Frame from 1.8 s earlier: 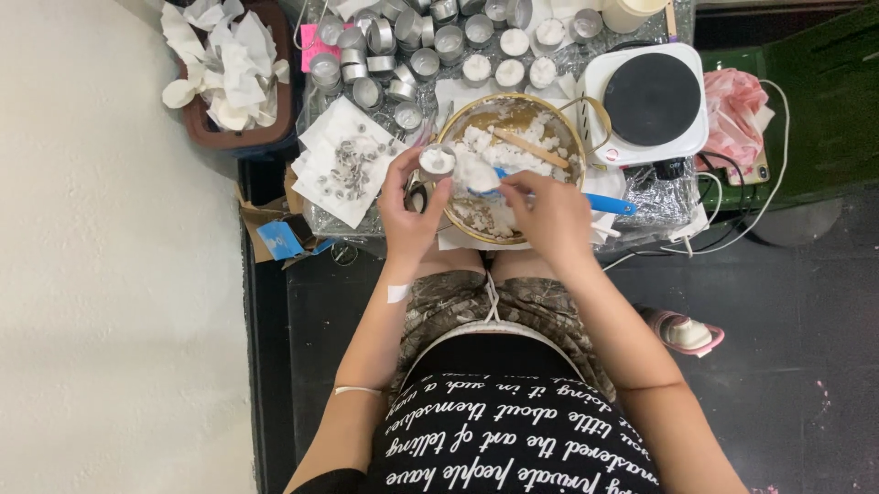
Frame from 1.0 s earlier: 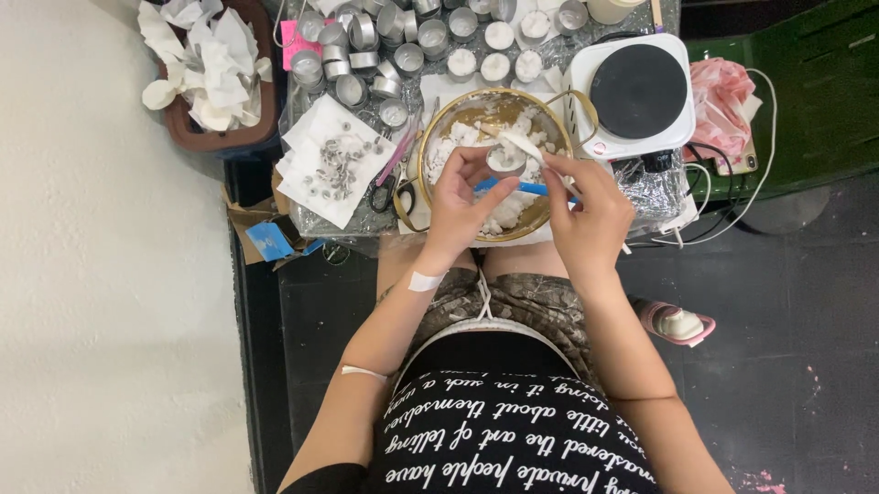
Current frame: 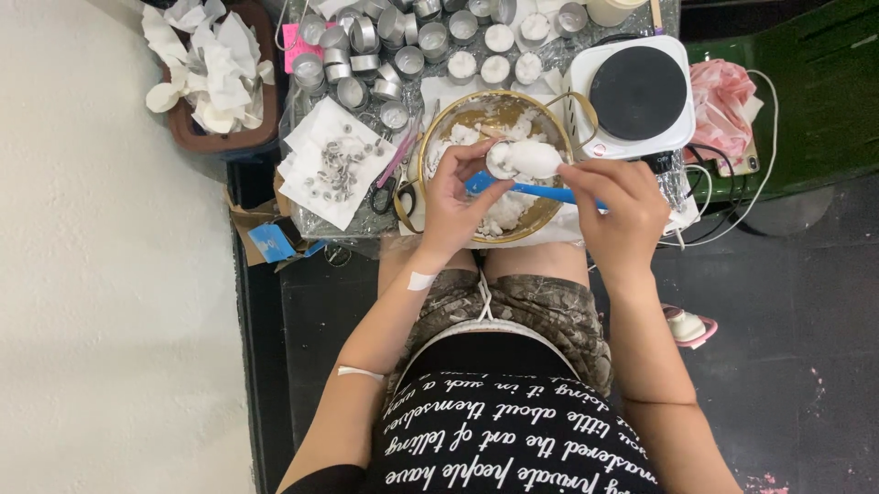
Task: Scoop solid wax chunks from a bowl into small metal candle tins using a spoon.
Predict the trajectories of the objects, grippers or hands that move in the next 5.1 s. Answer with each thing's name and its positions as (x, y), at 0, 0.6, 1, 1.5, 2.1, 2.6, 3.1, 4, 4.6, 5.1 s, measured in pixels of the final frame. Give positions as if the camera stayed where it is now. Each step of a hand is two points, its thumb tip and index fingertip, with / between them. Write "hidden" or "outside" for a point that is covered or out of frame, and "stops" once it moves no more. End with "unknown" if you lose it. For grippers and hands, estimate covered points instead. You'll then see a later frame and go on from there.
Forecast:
small metal candle tin: (501, 162) (507, 175) (477, 164) (425, 152) (429, 152) (506, 151) (508, 147) (504, 155) (498, 158) (490, 167)
white plastic spoon: (552, 165) (555, 165) (568, 156) (484, 145) (486, 156) (550, 138) (545, 146) (537, 147) (558, 141) (530, 142)
left hand: (510, 186)/(490, 150) (502, 194)/(508, 148) (473, 188)/(467, 141) (431, 170)/(409, 137) (434, 171)/(404, 130) (504, 171)/(500, 131) (509, 169)/(499, 129) (503, 177)/(495, 139) (484, 173)/(495, 138) (460, 159)/(504, 172)
right hand: (571, 177)/(564, 167) (577, 173)/(571, 162) (586, 162)/(583, 149) (509, 157)/(503, 157) (492, 160)/(495, 153) (558, 142)/(563, 132) (555, 153)/(556, 146) (564, 163)/(543, 148) (573, 151)/(563, 136) (551, 158)/(532, 144)

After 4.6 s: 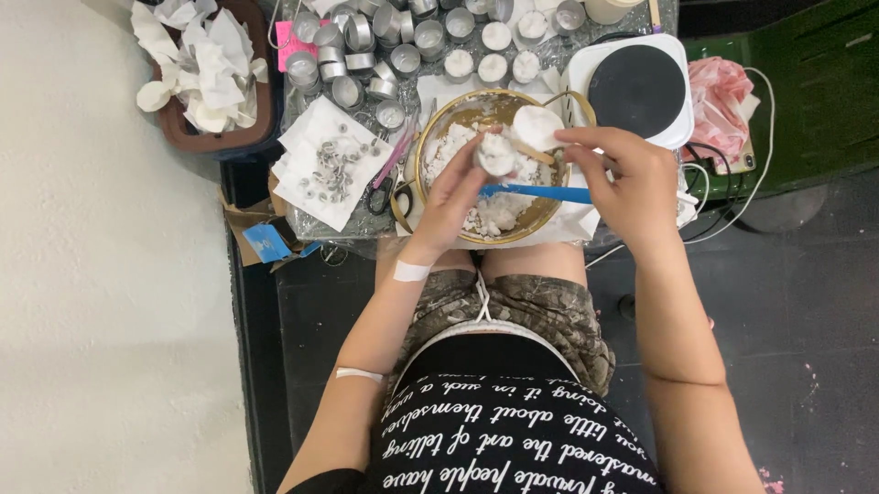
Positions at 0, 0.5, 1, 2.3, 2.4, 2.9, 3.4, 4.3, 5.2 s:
small metal candle tin: (496, 155) (488, 164) (493, 167) (488, 179) (472, 179) (446, 173) (446, 161) (505, 166) (496, 163)
white plastic spoon: (556, 137) (529, 139) (527, 148) (550, 167) (542, 189) (488, 209) (480, 213) (537, 162) (540, 168)
left hand: (482, 170)/(493, 134) (458, 156)/(502, 169) (466, 156)/(506, 174) (494, 204)/(479, 164) (480, 200)/(458, 166) (458, 191)/(450, 158) (458, 182)/(436, 143) (520, 189)/(488, 152) (516, 180)/(479, 155)
right hand: (571, 148)/(562, 133) (550, 155)/(530, 142) (551, 162)/(528, 150) (560, 180)/(550, 169) (557, 200)/(546, 190) (512, 216)/(510, 209) (488, 216)/(490, 212) (547, 176)/(547, 158) (549, 185)/(551, 171)

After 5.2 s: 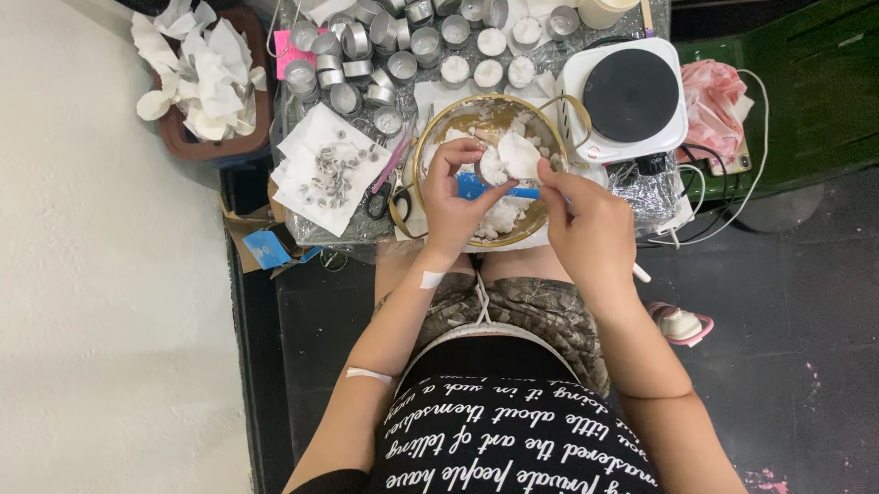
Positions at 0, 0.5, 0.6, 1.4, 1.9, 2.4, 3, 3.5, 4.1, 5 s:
small metal candle tin: (493, 166) (497, 165) (495, 166) (491, 167) (491, 173) (487, 170) (476, 152) (474, 176) (414, 164) (490, 165)
white plastic spoon: (536, 170) (561, 159) (560, 159) (544, 158) (533, 171) (563, 161) (551, 161) (537, 161) (476, 152) (537, 141)
left hand: (512, 183)/(476, 158) (510, 187)/(483, 152) (509, 189)/(484, 150) (497, 190)/(481, 140) (496, 196)/(480, 154) (504, 192)/(469, 161) (447, 152)/(480, 135) (444, 153)/(497, 173) (426, 179)/(400, 152) (465, 160)/(492, 159)
right hand: (544, 187)/(547, 173) (573, 179)/(566, 151) (571, 175)/(566, 147) (559, 169)/(552, 149) (549, 186)/(540, 173) (579, 176)/(574, 153) (559, 174)/(558, 148) (548, 173)/(545, 148) (490, 154)/(482, 148) (544, 152)/(548, 124)

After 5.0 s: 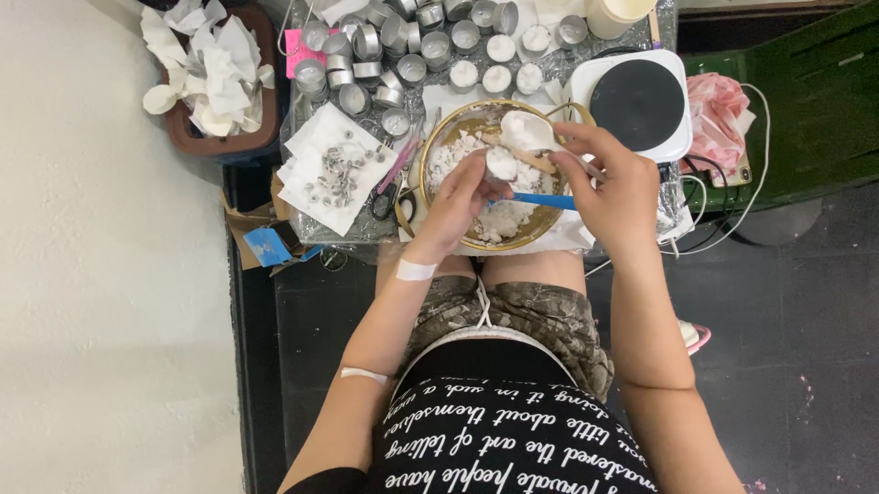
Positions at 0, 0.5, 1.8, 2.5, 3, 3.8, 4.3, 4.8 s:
white plastic spoon: (549, 144) (539, 158) (541, 156) (547, 158) (547, 202) (547, 207) (571, 203) (546, 181)
left hand: (475, 160)/(502, 161) (486, 144)/(520, 167) (488, 155)/(514, 165) (488, 162)/(505, 147) (499, 185)/(488, 148) (504, 199)/(487, 161) stops
right hand: (556, 155)/(561, 127) (547, 171)/(548, 153) (560, 172)/(549, 150) (562, 175)/(555, 154) (565, 213)/(555, 192) (566, 216)/(550, 200) (594, 213)/(577, 195) (566, 195)/(553, 170)

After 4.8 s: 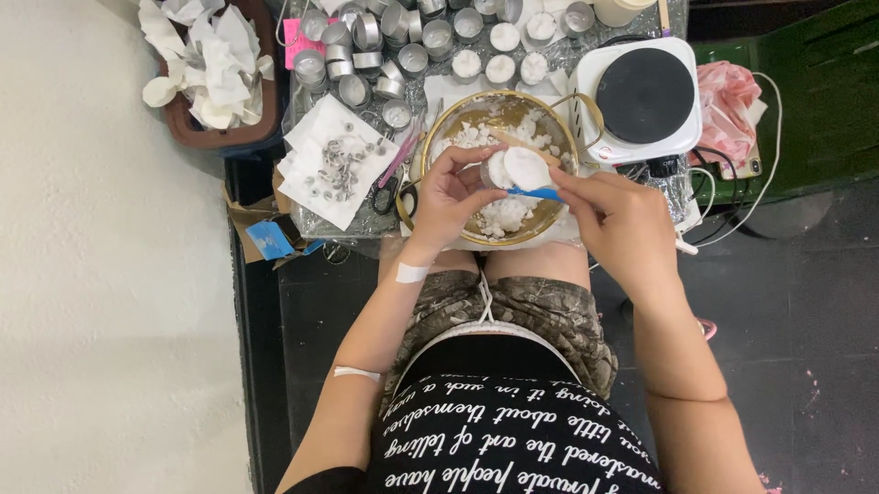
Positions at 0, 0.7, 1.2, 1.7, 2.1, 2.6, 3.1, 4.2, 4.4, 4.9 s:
small metal candle tin: (497, 170) (496, 171) (495, 181) (491, 190) (493, 176) (491, 170) (487, 164) (478, 162) (475, 163) (473, 171)
white plastic spoon: (545, 180) (562, 171) (549, 177) (550, 175) (573, 160) (556, 167) (542, 184) (566, 172) (558, 164) (539, 180)
left hand: (499, 194)/(488, 156) (492, 188)/(494, 145) (487, 183)/(501, 157) (480, 166)/(503, 176) (487, 195)/(488, 146) (484, 190)/(493, 148) (486, 186)/(489, 143) (487, 188)/(467, 147) (484, 190)/(464, 146) (490, 194)/(466, 141)
right hand: (565, 193)/(552, 168) (586, 184)/(575, 164) (575, 185)/(562, 168) (575, 183)/(561, 164) (595, 171)/(586, 161) (576, 179)/(568, 161) (569, 204)/(559, 181) (581, 187)/(576, 167) (579, 179)/(571, 163) (553, 195)/(549, 180)

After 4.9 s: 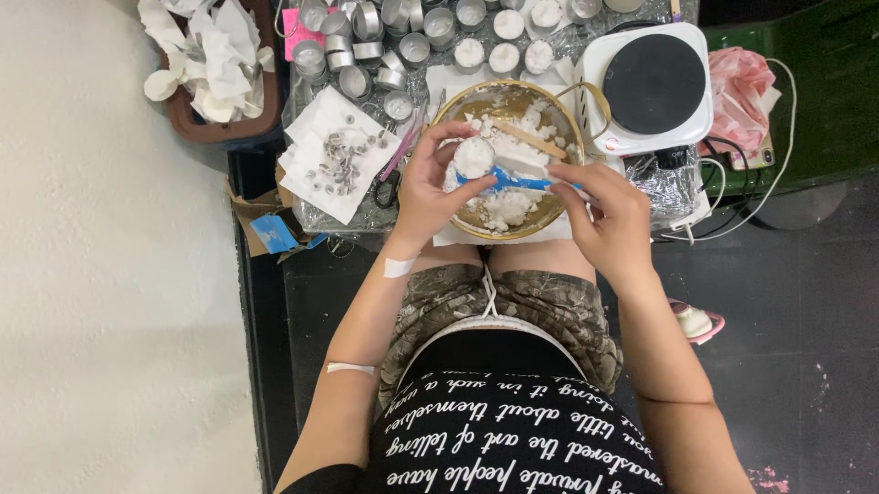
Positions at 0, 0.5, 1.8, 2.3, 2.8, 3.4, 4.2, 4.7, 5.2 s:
small metal candle tin: (474, 159) (500, 165) (519, 162) (518, 162) (495, 162) (489, 167) (483, 159) (494, 156) (503, 71)
white plastic spoon: (543, 169) (572, 137) (565, 136) (566, 145) (552, 155) (559, 130) (536, 177) (577, 142) (638, 126)
left hand: (492, 183)/(467, 128) (502, 192)/(492, 123) (468, 158)/(470, 146) (514, 188)/(506, 143) (510, 182)/(486, 139) (510, 182)/(475, 150) (504, 179)/(458, 121) (508, 181)/(487, 134) (511, 96)/(502, 55)
right hand: (556, 184)/(552, 169) (524, 191)/(528, 135) (532, 181)/(528, 141) (535, 177)/(537, 142) (539, 167)/(539, 151) (570, 159)/(566, 132) (566, 194)/(553, 178) (604, 163)/(594, 139) (645, 153)/(653, 130)

